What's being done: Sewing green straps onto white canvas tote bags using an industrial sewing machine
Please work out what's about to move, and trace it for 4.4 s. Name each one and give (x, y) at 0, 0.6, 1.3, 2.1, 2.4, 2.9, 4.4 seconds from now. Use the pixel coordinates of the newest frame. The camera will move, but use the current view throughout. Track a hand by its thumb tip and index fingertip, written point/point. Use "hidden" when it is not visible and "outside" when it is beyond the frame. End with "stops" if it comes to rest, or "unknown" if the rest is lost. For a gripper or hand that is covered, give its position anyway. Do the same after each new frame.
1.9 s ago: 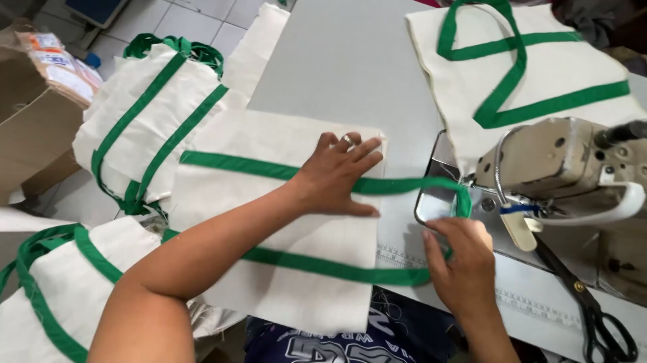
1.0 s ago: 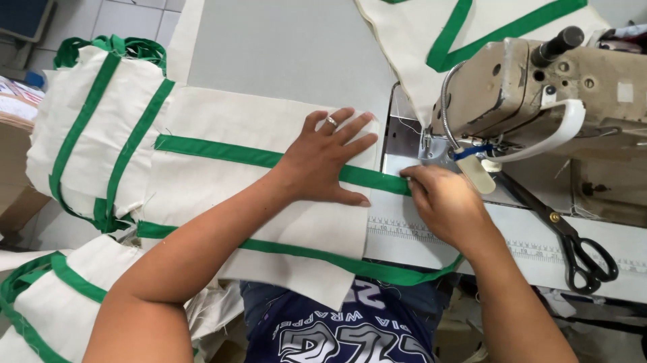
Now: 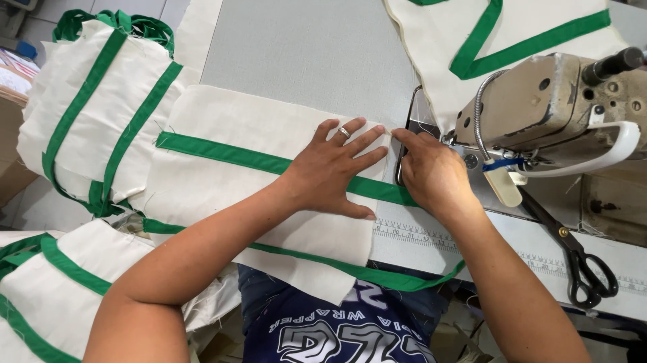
white canvas tote panel with green strap: (268, 187) (290, 186) (318, 182) (324, 179) (323, 176) (326, 191) (326, 191)
white canvas tote panel with green strap: (495, 35) (495, 35) (495, 35) (495, 35) (495, 35) (455, 70) outside
black tailor's scissors: (568, 242) (568, 242) (568, 242) (568, 242) (568, 242) (544, 226) (557, 225)
left hand: (370, 220)/(386, 152) (390, 235)/(414, 173) (408, 248)/(434, 184) (420, 231)/(438, 169) (425, 228)/(439, 163) (433, 141)/(437, 129) (370, 91)/(349, 60)
right hand: (410, 154)/(397, 134) (430, 185)/(421, 160) (456, 191)/(442, 173) (463, 180)/(446, 164) (484, 191)/(488, 193) (535, 217)/(543, 207) (501, 156)/(525, 153)

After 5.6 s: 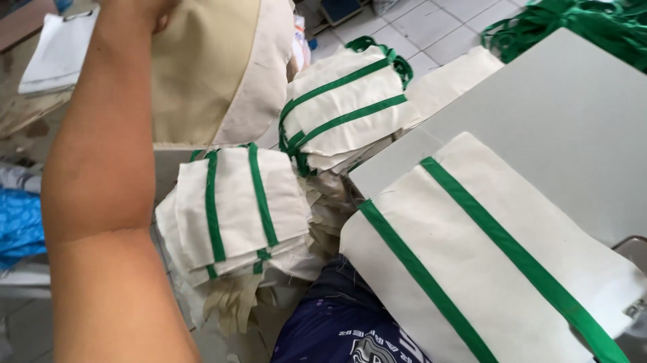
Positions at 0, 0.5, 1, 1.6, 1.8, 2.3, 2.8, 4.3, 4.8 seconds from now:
white canvas tote panel with green strap: (485, 257) (485, 257) (485, 257) (488, 259) (472, 244) (459, 246) (448, 245) (477, 220) (497, 212)
white canvas tote panel with green strap: hidden (171, 223) (210, 211) (255, 191) stops

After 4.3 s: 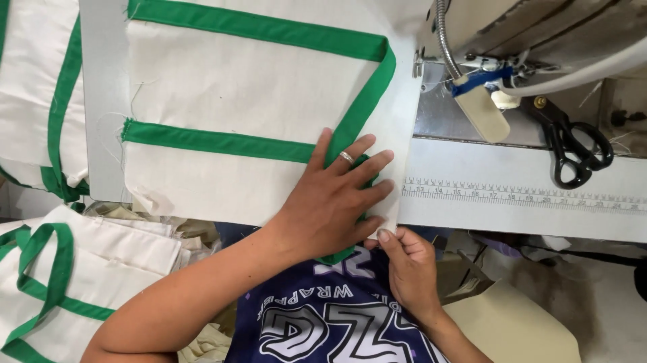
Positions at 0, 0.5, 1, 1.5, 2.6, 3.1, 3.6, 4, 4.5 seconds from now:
white canvas tote panel with green strap: (268, 96) (274, 70) (269, 38) (263, 25) (265, 3) outside (242, 22) (269, 160) (265, 162)
left hand: (381, 221)/(384, 190) (389, 191)/(390, 150) (392, 143)/(402, 90) (403, 81)/(415, 24) (402, 75)/(413, 7) (405, 72)/(415, 8) (407, 64)/(384, 19) (381, 147)/(363, 86) (366, 217)/(365, 150)
right hand: (383, 232)/(373, 242) (423, 205)/(406, 194) (439, 147)/(409, 142) (447, 110)/(420, 91) (597, 151)/(573, 143) unknown

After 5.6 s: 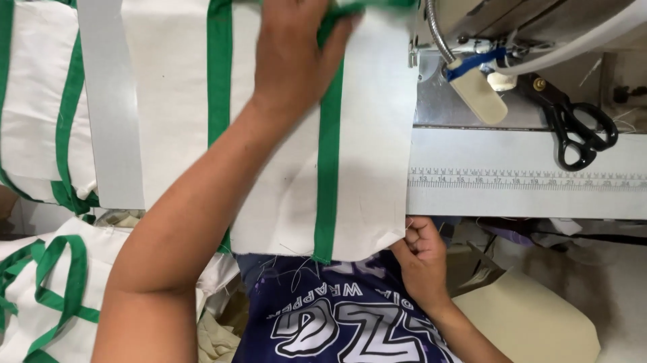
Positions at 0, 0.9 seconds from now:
left hand: (353, 13)/outside (344, 143)/(320, 48)
right hand: (390, 235)/(396, 224) (394, 244)/(420, 210)

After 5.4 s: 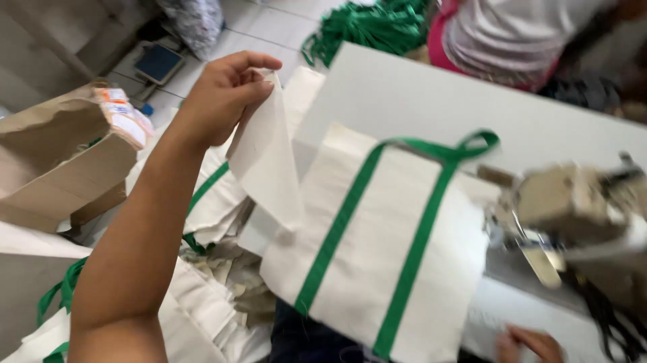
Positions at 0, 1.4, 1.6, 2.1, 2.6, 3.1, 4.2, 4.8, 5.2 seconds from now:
white canvas tote panel with green strap: (379, 242) (363, 239) (367, 234) (371, 218) (413, 167) (366, 234) (369, 235) (362, 231) (364, 231)
plain white canvas panel: (268, 156) (499, 315) (522, 324) (526, 343) (400, 285) outside outside (461, 335) outside
left hand: (270, 86)/(280, 69) (346, 340)/(341, 304) (341, 320)/(344, 292) (350, 256)/(345, 219) (452, 189)/(464, 184) (344, 306)/(344, 288) (340, 331)/(339, 314) (302, 299)/(308, 299) (304, 296)/(317, 292)
right hand: (505, 337)/(509, 325) (591, 319)/(609, 313) (504, 341)/(511, 322) outside/(493, 330) (358, 300)/(374, 255) outside/(444, 315) outside outside (464, 360)/(445, 355)

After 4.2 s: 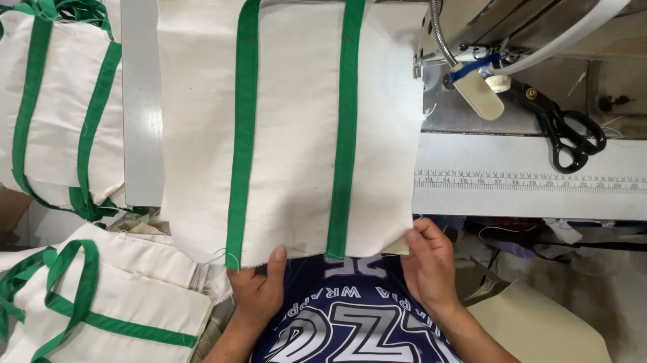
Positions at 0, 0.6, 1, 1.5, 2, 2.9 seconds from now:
plain white canvas panel: (399, 245) (409, 199) (399, 243) (414, 188) (416, 188) (169, 217)
left hand: (278, 248)/(274, 230) (230, 230)/(239, 226) (229, 227)/(246, 216) (227, 231)/(242, 226) (221, 241)/(224, 244) (214, 240)/(217, 246)
right hand: (407, 231)/(404, 233) (401, 232)/(397, 233) (414, 224)/(396, 226) (416, 231)/(415, 259) (402, 228)/(397, 236) (398, 245)/(403, 249)

